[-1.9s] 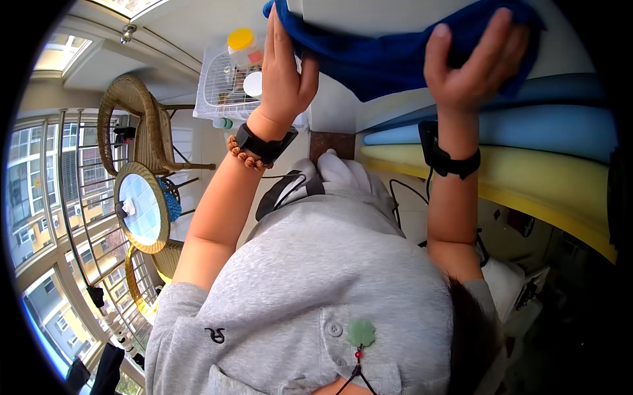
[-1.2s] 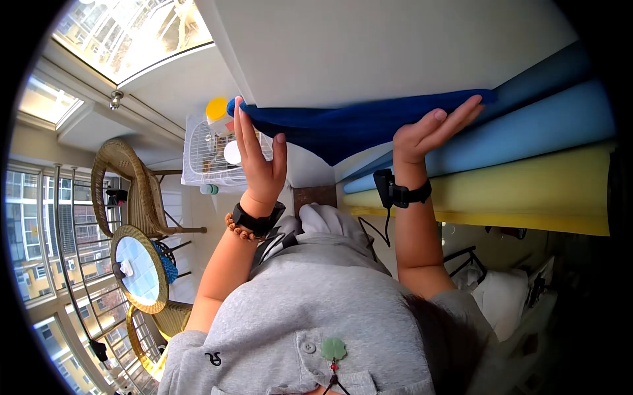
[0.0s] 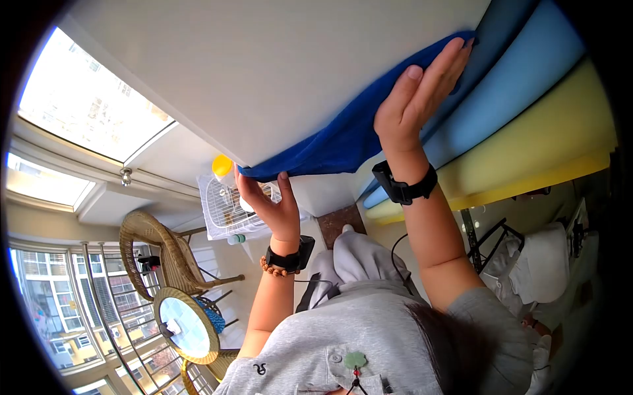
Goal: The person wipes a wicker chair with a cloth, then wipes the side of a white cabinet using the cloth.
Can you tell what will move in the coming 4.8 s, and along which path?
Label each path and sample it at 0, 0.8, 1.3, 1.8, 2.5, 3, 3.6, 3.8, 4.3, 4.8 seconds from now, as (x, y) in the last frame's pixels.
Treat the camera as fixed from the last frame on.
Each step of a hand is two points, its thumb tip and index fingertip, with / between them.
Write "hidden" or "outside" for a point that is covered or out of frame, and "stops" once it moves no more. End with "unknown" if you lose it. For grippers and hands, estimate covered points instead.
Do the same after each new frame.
blue cloth: (346, 140) (346, 159) (336, 179) (332, 199) (339, 206) (336, 211) (317, 204) (319, 210) (325, 217) (325, 214)
left hand: (280, 173)/(238, 167) (284, 174)/(245, 164) (287, 189)/(265, 184) (309, 199)/(290, 201) (325, 204)/(313, 201) (309, 206)/(305, 202) (286, 199)/(277, 194) (291, 201)/(284, 196) stops
right hand: (408, 66)/(456, 37) (385, 125)/(419, 99) (387, 149)/(409, 133) (366, 180)/(383, 166) (354, 191)/(365, 184) (358, 189)/(366, 181) (354, 192)/(357, 183) (350, 194)/(353, 186) unknown

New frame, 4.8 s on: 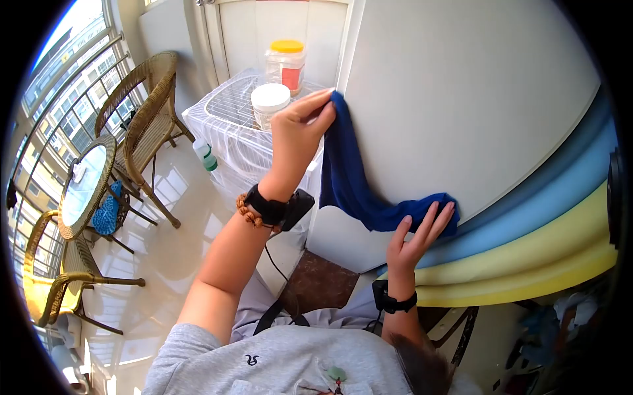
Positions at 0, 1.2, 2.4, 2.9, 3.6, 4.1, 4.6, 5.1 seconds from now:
blue cloth: (358, 196) (426, 178) (440, 210) (441, 206) (436, 214) (420, 212) (368, 245) (383, 228)
left hand: (332, 104)/(330, 90) (340, 62)/(337, 42) (350, 177)/(350, 142) (352, 180)/(348, 146) (354, 180)/(348, 147) (344, 198)/(338, 171) (325, 224)/(321, 203) (335, 216)/(323, 193)
right hand: (412, 218)/(436, 200) (493, 172)/(528, 163) (507, 188)/(530, 173) (505, 180)/(527, 164) (495, 193)/(516, 176) (465, 183)/(488, 161) (402, 237)/(421, 231) (435, 203)/(461, 192)

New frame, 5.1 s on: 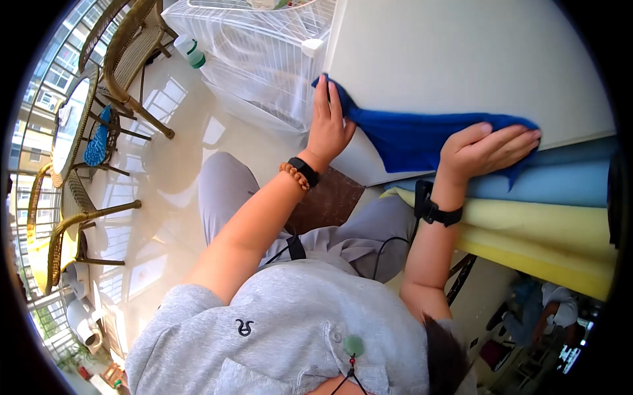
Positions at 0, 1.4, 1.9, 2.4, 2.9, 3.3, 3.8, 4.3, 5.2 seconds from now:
blue cloth: (410, 138) (325, 129) (352, 110) (340, 139) (346, 136) (346, 138) (343, 136) (350, 120) (342, 148)
left hand: (346, 115)/(332, 82) (311, 135)/(309, 106) (338, 115)/(312, 83) (314, 128)/(311, 115) (312, 98)/(311, 92) (313, 102)/(311, 99) (316, 90)/(314, 85) (320, 153)/(316, 153) (305, 133)/(302, 128)
right hand: (487, 122)/(525, 120) (326, 110)/(317, 92) (381, 67)/(390, 37) (362, 125)/(343, 106) (385, 125)/(375, 103) (380, 124)/(371, 103) (374, 125)/(368, 105) (363, 70)/(377, 42) (371, 143)/(357, 129)

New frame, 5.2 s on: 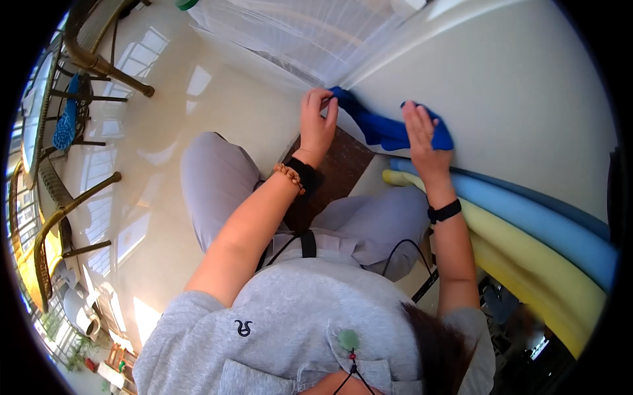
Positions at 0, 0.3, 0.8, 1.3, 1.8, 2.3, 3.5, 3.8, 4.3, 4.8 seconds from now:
blue cloth: (384, 128) (506, 150) (408, 121) (374, 122) (385, 131) (423, 152) (469, 170) (510, 183) (520, 190) (523, 194)
left hand: (336, 101)/(332, 94) (442, 64)/(440, 34) (421, 103)/(450, 81) (369, 111)/(395, 110) (376, 122)/(402, 113) (380, 123)/(404, 111) (441, 137)/(465, 115) (450, 146)/(472, 122) (452, 155)/(478, 128) (452, 150)/(478, 129)

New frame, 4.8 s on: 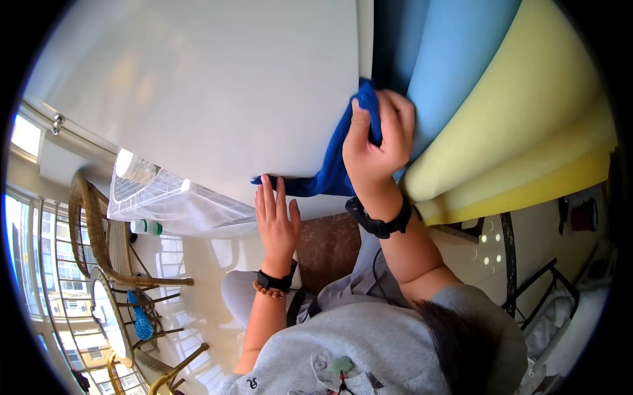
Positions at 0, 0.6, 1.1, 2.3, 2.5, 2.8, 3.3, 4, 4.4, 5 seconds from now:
blue cloth: (333, 168) (335, 184) (337, 165) (333, 187) (331, 199) (326, 222) (311, 227) (299, 206) (302, 204) (317, 218)
left hand: (291, 201)/(279, 178) (291, 194)/(280, 170) (297, 193)/(289, 173) (290, 209)/(285, 194) (291, 215)/(289, 207) (297, 232)/(291, 227) (286, 233)/(278, 229) (252, 218)/(247, 224) (274, 198)/(269, 193) (289, 230)/(282, 221)
right hand: (359, 98)/(368, 88) (358, 140)/(369, 131) (359, 104)/(377, 97) (361, 130)/(371, 126) (359, 152)/(368, 145) (355, 190)/(360, 188) (341, 219)/(347, 214) (352, 181)/(355, 172) (335, 204)/(340, 198) (359, 193)/(363, 188)

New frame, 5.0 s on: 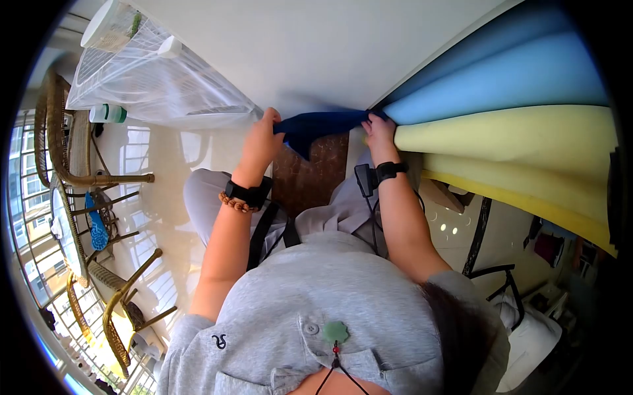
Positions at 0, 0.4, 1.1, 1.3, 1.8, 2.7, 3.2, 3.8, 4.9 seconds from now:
blue cloth: (316, 125) (330, 126) (334, 128) (319, 129) (358, 118) (261, 90) (244, 88) (226, 96) (195, 203)
left hand: (283, 130)/(277, 118) (295, 129)/(292, 120) (289, 136)/(288, 126) (276, 135)/(275, 123) (278, 144)/(279, 130) (222, 90)/(190, 55) (196, 58)/(151, 31) (173, 74)/(153, 62) (222, 253)/(218, 243)
right hand: (369, 113)/(373, 109) (367, 112)/(371, 109) (367, 113)/(377, 107) (365, 112)/(373, 107) (406, 86)/(421, 85) (332, 80)/(344, 62) (324, 77)/(328, 52) (301, 79)/(300, 61) (175, 172)/(179, 163)

